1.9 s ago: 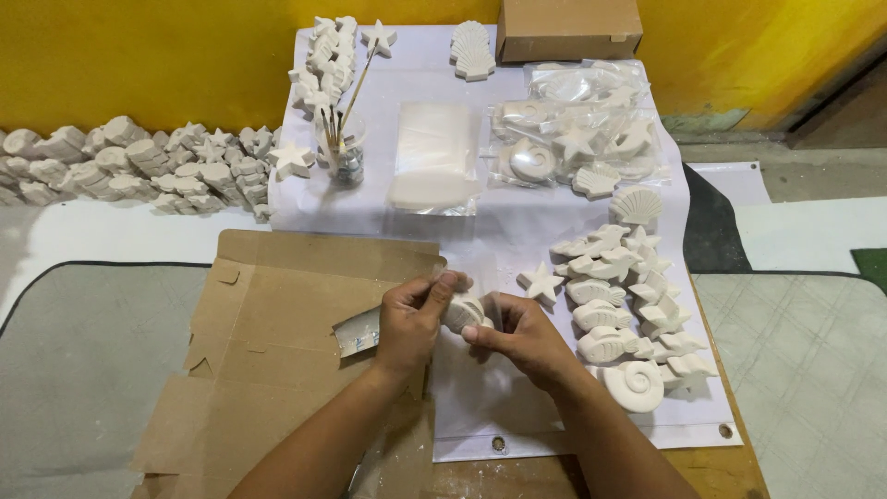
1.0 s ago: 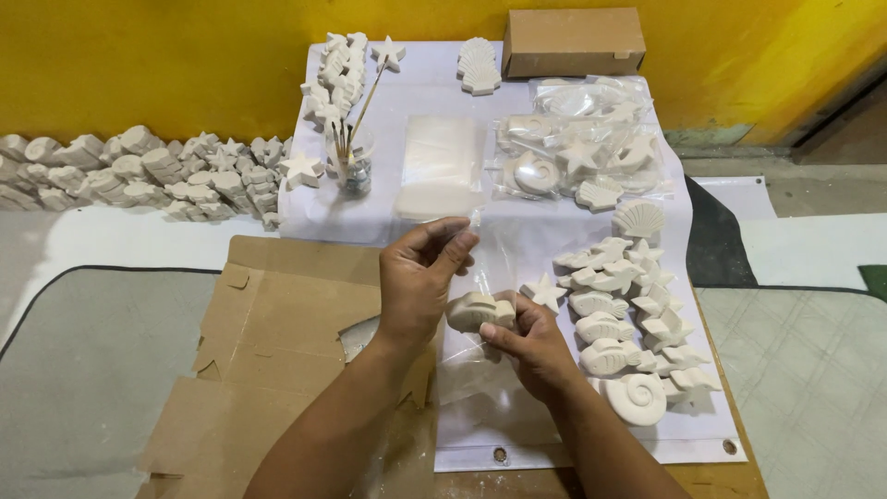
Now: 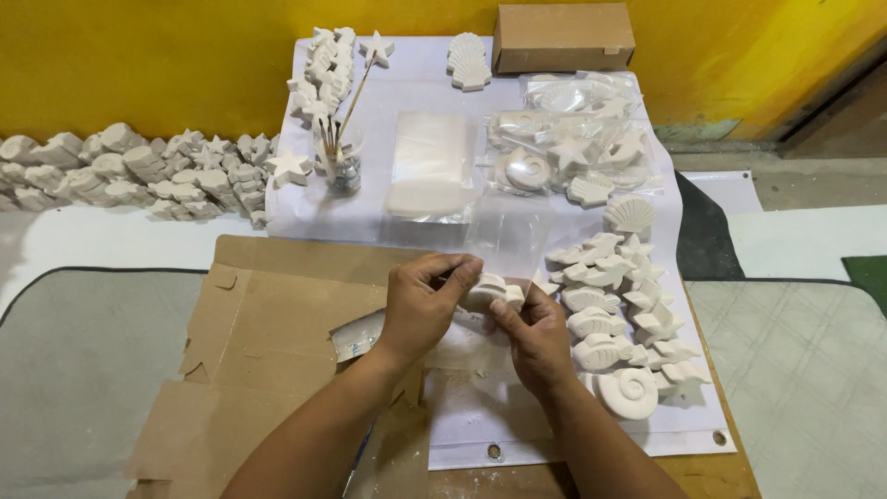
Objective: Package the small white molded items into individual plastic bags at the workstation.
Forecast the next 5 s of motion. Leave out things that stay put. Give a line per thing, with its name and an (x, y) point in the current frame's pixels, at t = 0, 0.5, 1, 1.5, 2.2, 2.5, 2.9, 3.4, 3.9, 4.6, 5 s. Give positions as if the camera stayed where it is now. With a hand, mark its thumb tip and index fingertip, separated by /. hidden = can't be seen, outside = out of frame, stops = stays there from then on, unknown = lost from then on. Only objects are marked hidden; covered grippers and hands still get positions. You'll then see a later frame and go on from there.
white plaster fish: (492, 294) (485, 301) (493, 293) (486, 285) (489, 309) (483, 298) (496, 287) (497, 271) (495, 280) (486, 280) (486, 298)
clear plastic bag: (499, 277) (498, 278) (515, 278) (499, 276) (500, 299) (495, 278) (520, 274) (513, 271) (517, 276) (502, 280) (505, 284)
left hand: (482, 262)/(480, 264) (485, 263)/(478, 251) (498, 310)/(492, 284) (486, 279)/(481, 261) (494, 291)/(489, 284) (492, 275)/(487, 273) (504, 307)/(489, 276) (480, 293)/(483, 258) (503, 285)/(497, 274) (509, 291)/(489, 267) (502, 285)/(486, 273)
right hand: (492, 302)/(497, 294) (488, 305)/(496, 288) (526, 283)/(525, 279) (512, 290)/(519, 284) (514, 287)/(526, 286) (498, 293)/(501, 286) (539, 276)/(540, 285) (502, 288)/(517, 280) (528, 282)/(530, 292) (506, 283)/(508, 286) (519, 279)/(531, 273)

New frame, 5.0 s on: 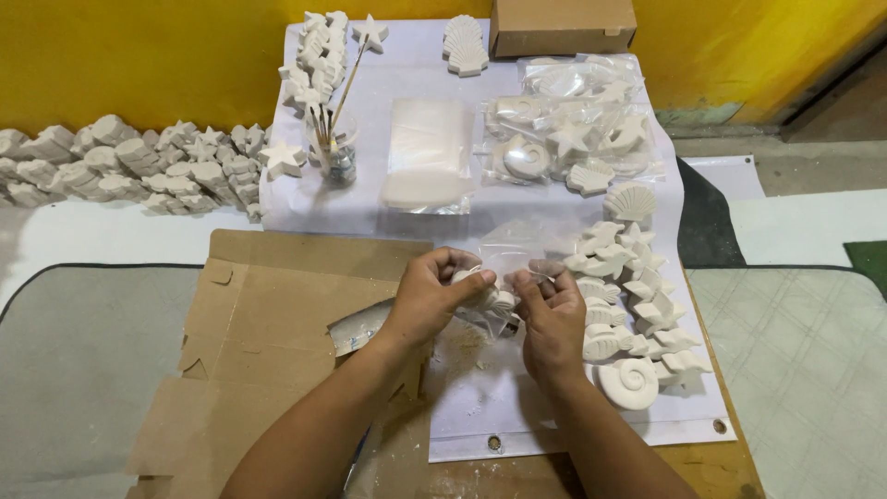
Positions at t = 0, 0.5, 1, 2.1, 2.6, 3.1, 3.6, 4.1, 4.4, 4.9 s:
white plaster fish: (482, 290) (476, 282) (466, 285) (465, 339) (478, 335) (481, 329) (470, 329) (480, 295) (489, 290) (478, 292)
clear plastic bag: (502, 274) (477, 254) (452, 262) (462, 297) (458, 294) (456, 288) (457, 298) (481, 270) (498, 261) (491, 268)
left hand: (498, 276)/(482, 264) (471, 249)/(472, 252) (467, 245)/(456, 236) (446, 241)/(443, 237) (449, 245)/(422, 235) (460, 254)/(419, 253) (453, 254)/(444, 257) (454, 241)/(389, 182) (489, 272)/(487, 266) (477, 253)/(479, 257)
right hand: (516, 270)/(528, 263) (482, 302)/(487, 274) (488, 295)/(492, 270) (448, 332)/(457, 310) (467, 313)/(475, 295) (473, 309)/(484, 291) (450, 331)/(463, 305) (484, 300)/(494, 279) (492, 294)/(504, 273) (495, 289)/(495, 279)

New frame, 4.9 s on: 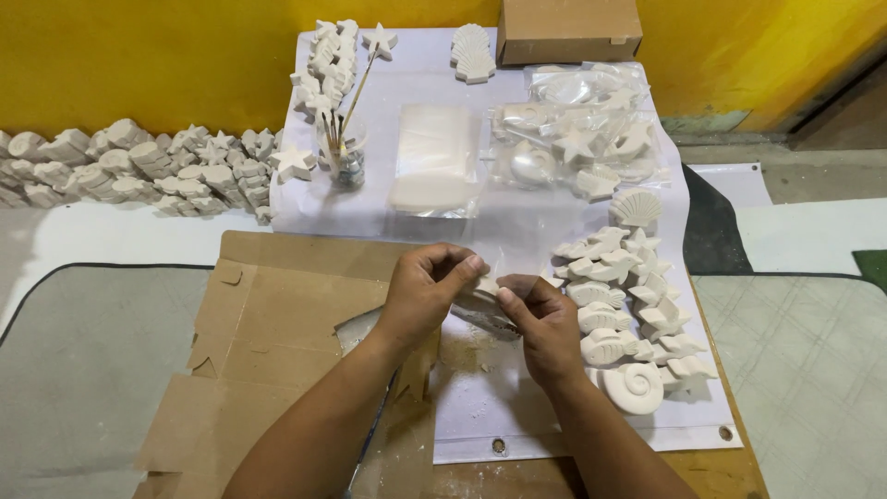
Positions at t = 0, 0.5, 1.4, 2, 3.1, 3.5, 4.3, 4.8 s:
white plaster fish: (484, 294) (487, 301) (485, 312) (473, 314) (464, 315) stops
clear plastic bag: (496, 270) (489, 289) (490, 283) (475, 285) (471, 283) (471, 289) (464, 301) (462, 298)
left hand: (483, 255)/(484, 260) (498, 267)/(500, 273) (477, 274)/(476, 275) (445, 280)/(448, 267) (444, 301)/(448, 268) (439, 297)/(442, 270) (438, 289)/(440, 282) (440, 280)/(442, 255)
right hand: (500, 291)/(500, 282) (474, 308)/(486, 284) (521, 281)/(524, 269) (505, 294)/(501, 280) (482, 309)/(496, 280) (484, 306)/(498, 278) (483, 301)/(496, 304) (488, 298)/(488, 285)

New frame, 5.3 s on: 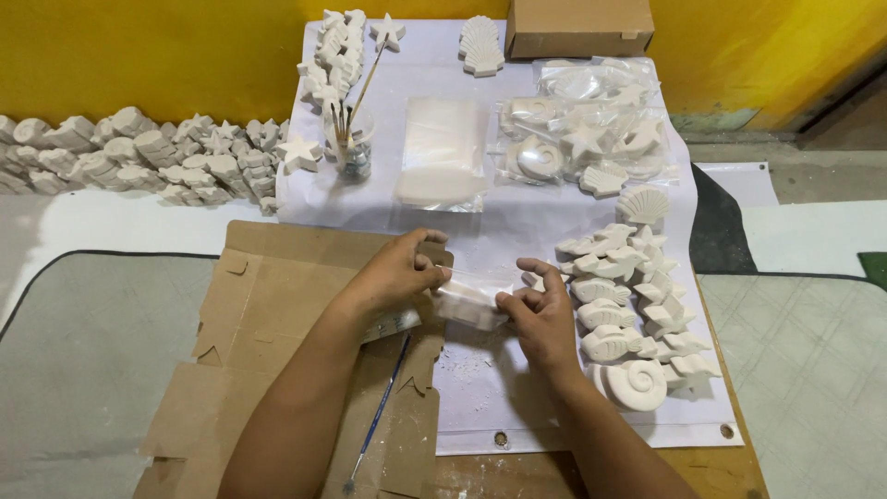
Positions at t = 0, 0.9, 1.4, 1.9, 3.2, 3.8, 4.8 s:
white plaster fish: (468, 308) (471, 317) (473, 322) (500, 311) (495, 303) (491, 308) (504, 152)
clear plastic bag: (471, 298) (472, 314) (474, 315) (501, 300) (498, 293) (494, 299) (502, 135)
left hand: (452, 283)/(450, 243) (465, 340)/(467, 302) (471, 306)/(466, 307) (495, 274)/(487, 274) (500, 276)/(492, 278) (504, 279)/(495, 281) (417, 201)/(415, 207)
right hand: (502, 297)/(519, 263) (479, 325)/(482, 300) (490, 302)/(492, 297) (529, 272)/(515, 281) (529, 282)/(526, 278) (518, 281)/(517, 277) (520, 112)/(522, 118)

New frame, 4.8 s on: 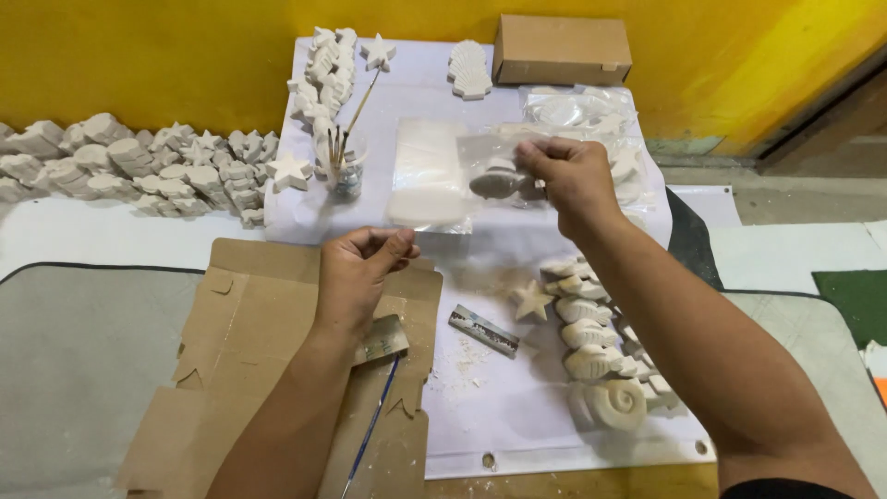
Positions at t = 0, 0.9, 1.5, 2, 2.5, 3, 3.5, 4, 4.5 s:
white plaster fish: (500, 183) (487, 101) (494, 109) stops
clear plastic bag: (499, 166) (492, 99) (498, 107) stops
clear plastic bag: hidden hidden (422, 168) (418, 180) (420, 218) (437, 299) (445, 356) (451, 369) (446, 332)
left hand: (414, 230)/(410, 234) (391, 219)/(394, 220) (385, 230)/(383, 226) (387, 238)/(379, 229) (416, 254)/(382, 198) (440, 302)/(435, 293) (450, 310)/(453, 306) (462, 333)/(461, 323) (450, 296)/(445, 295)
right hand: (515, 142)/(517, 147) (504, 90)/(517, 89) (411, 219)/(416, 204) (430, 215)/(438, 213) (432, 225)/(424, 196) (455, 295)/(472, 259) (476, 292)/(481, 290) (460, 317)/(464, 323) (550, 287)/(556, 267)

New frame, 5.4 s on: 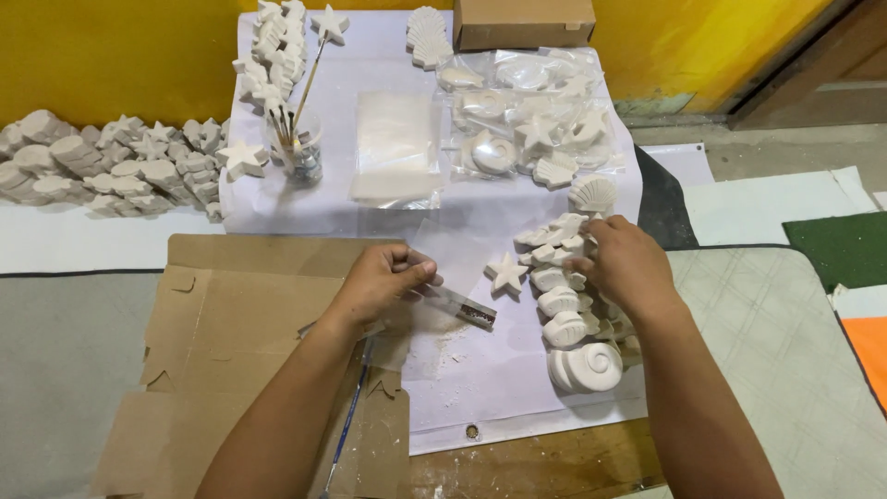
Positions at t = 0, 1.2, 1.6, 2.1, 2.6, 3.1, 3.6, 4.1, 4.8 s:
clear plastic bag: (432, 284) (423, 273) (433, 275) (447, 311) (453, 315) (450, 310) (435, 306) stops
white plaster seahorse: (560, 254) (504, 226) (502, 238) (482, 245) (467, 245) (457, 248) (419, 250) (432, 231) (448, 254)
left hand: (435, 267)/(435, 267) (432, 260)/(431, 263) (433, 261)/(431, 261) (438, 247)/(457, 254) (458, 260)/(463, 250) (453, 257)/(449, 242) (450, 253)/(434, 229) (429, 237)/(422, 223) (411, 231)/(428, 232)
right hand: (576, 266)/(586, 234) (493, 240)/(510, 207) (493, 242)/(503, 201) (492, 220)/(494, 207) (470, 222)/(487, 205) (478, 208)/(479, 225) (443, 256)/(444, 240) (461, 234)/(480, 185) (454, 250)/(460, 225)

